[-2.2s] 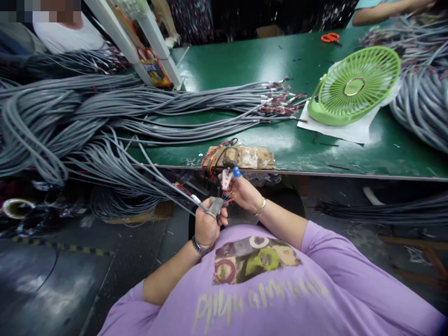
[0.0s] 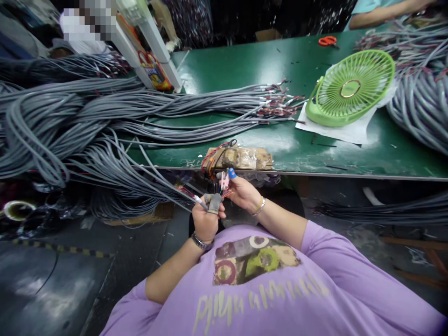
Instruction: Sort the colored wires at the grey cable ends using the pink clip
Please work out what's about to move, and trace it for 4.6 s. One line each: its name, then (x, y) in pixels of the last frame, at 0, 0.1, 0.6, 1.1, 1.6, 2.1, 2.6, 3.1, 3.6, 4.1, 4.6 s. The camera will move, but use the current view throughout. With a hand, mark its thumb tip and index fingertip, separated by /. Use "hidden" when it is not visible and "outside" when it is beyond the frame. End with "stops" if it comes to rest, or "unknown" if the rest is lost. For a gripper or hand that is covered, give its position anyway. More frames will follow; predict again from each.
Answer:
grey cable with colored wire ends: (208, 207) (209, 207) (205, 213) (206, 212) (208, 209) (206, 213) (216, 215) (213, 213) (207, 215) stops
left hand: (218, 196)/(218, 201) (219, 197)/(220, 202) (214, 202)/(216, 206) (218, 200)/(219, 207) (220, 197)/(221, 206) (218, 204)/(218, 214) (232, 210)/(229, 223) (228, 205)/(231, 215) (216, 204)/(222, 209) (215, 203)/(220, 207) (220, 203)/(224, 212)
right hand: (229, 166)/(221, 177) (229, 165)/(222, 178) (232, 170)/(220, 183) (226, 170)/(220, 179) (228, 166)/(220, 176) (229, 179)/(224, 194) (226, 201)/(230, 202) (225, 203)/(229, 201) (222, 200)/(228, 201) (221, 198)/(225, 199) (217, 201)/(223, 199)

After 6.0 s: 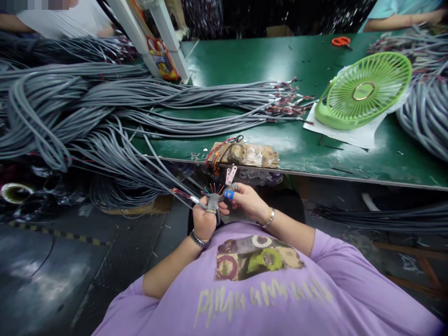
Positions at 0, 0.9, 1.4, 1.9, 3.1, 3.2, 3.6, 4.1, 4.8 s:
grey cable with colored wire ends: (208, 206) (213, 205) (216, 204) (217, 203) (214, 204) (214, 204) (211, 206) (213, 203) (213, 207)
left hand: (216, 197)/(219, 203) (226, 195)/(229, 201) (230, 194)/(231, 201) (230, 194)/(232, 201) (227, 195)/(230, 200) (226, 196)/(229, 201) (222, 196)/(226, 201) (223, 192)/(228, 197) (222, 197)/(226, 202)
right hand: (224, 193)/(230, 194) (235, 163)/(225, 177) (234, 163)/(226, 173) (235, 162)/(225, 173) (235, 162)/(226, 174) (237, 162)/(226, 174) (231, 169)/(225, 175) (234, 161)/(226, 171) (238, 163)/(225, 178)

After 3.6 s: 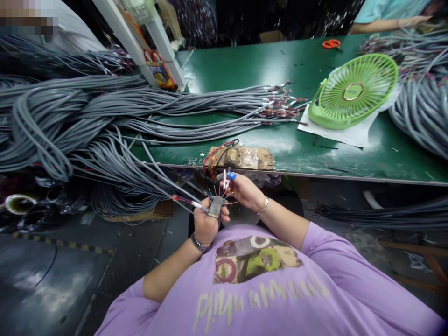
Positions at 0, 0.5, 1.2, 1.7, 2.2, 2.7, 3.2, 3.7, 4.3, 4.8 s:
grey cable with colored wire ends: (209, 210) (211, 207) (211, 211) (220, 216) (211, 212) (212, 205) (213, 212) (216, 213) (214, 215) (218, 214)
left hand: (220, 199)/(224, 204) (221, 196)/(226, 200) (220, 201)/(224, 206) (234, 209)/(233, 219) (220, 201)/(225, 204) (222, 196)/(226, 200) (225, 202)/(227, 209) (229, 205)/(230, 213) (226, 205)/(229, 211) (230, 206)/(232, 213)
right hand: (227, 172)/(222, 179) (231, 165)/(223, 175) (235, 167)/(222, 182) (223, 201)/(227, 201) (235, 170)/(228, 185) (231, 165)/(224, 177) (232, 182)/(228, 197) (230, 192)/(234, 196) (226, 198)/(230, 198) (226, 197)/(231, 197)

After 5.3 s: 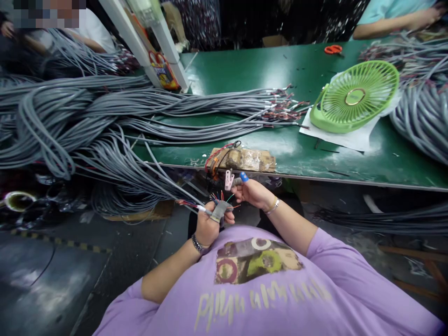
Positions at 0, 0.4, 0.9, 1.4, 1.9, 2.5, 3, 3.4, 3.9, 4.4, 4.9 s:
left hand: (223, 203)/(229, 208) (228, 201)/(231, 209) (222, 203)/(227, 209) (224, 197)/(228, 203) (223, 201)/(228, 207) (223, 200)/(226, 201) (223, 202)/(227, 203) (217, 202)/(220, 203) (221, 206)/(227, 205) (222, 197)/(228, 199) (224, 198)/(230, 199)
right hand: (237, 174)/(232, 188) (225, 197)/(225, 193) (237, 174)/(235, 182) (233, 167)/(223, 180) (238, 166)/(224, 180) (232, 166)/(222, 179) (235, 165)/(223, 178) (229, 202)/(230, 199) (231, 184)/(233, 190) (234, 168)/(225, 183) (236, 166)/(224, 179)

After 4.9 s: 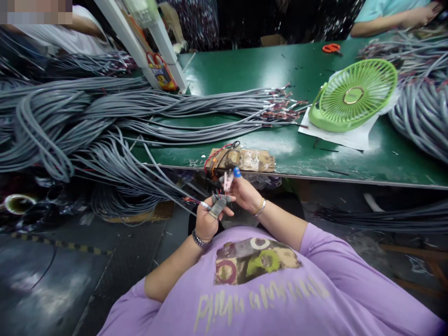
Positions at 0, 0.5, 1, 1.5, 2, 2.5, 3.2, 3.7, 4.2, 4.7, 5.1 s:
grey cable with colored wire ends: (211, 209) (210, 210) (220, 224) (221, 230) (211, 225) (214, 226) (210, 223) (210, 221) (213, 222) stops
left hand: (223, 199)/(229, 200) (221, 200)/(227, 193) (234, 220)/(236, 212) (234, 225)/(234, 226) (223, 215)/(225, 220) (226, 217)/(229, 227) (220, 215)/(224, 222) (217, 214)/(220, 218) (220, 215)/(222, 223) (218, 215)/(221, 220) (223, 216)/(224, 223)
right hand: (236, 166)/(224, 180) (240, 182)/(239, 187) (226, 211)/(229, 209) (226, 220)/(231, 216) (227, 221)/(233, 218) (221, 215)/(221, 210) (222, 208)/(226, 209) (223, 225)/(230, 223) (223, 215)/(228, 213) (226, 218)/(231, 218) (225, 208)/(227, 209)

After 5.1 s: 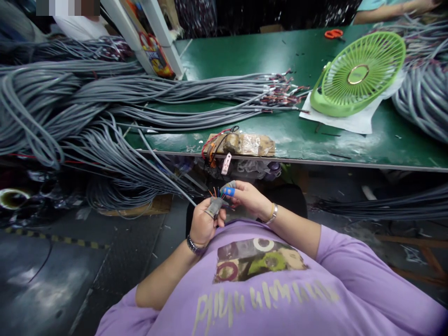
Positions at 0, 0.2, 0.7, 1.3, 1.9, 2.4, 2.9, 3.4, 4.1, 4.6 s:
grey cable with colored wire ends: (211, 207) (212, 207) (212, 208) (212, 208) (212, 196) (214, 187) stops
left hand: (221, 199)/(222, 208) (222, 200)/(223, 209) (223, 201)/(223, 209) (221, 201)/(223, 208) (221, 188)/(224, 198) (224, 181)/(227, 192) (225, 183)/(228, 195) (225, 178)/(228, 189) (224, 180)/(225, 192) (224, 179)/(226, 188)
right hand: (223, 191)/(226, 193) (225, 192)/(228, 193) (225, 193)/(230, 196) (225, 198)/(228, 199) (230, 152)/(224, 169) (229, 150)/(223, 164) (236, 150)/(222, 166) (233, 152)/(222, 167) (235, 148)/(222, 164) (229, 153)/(222, 167)

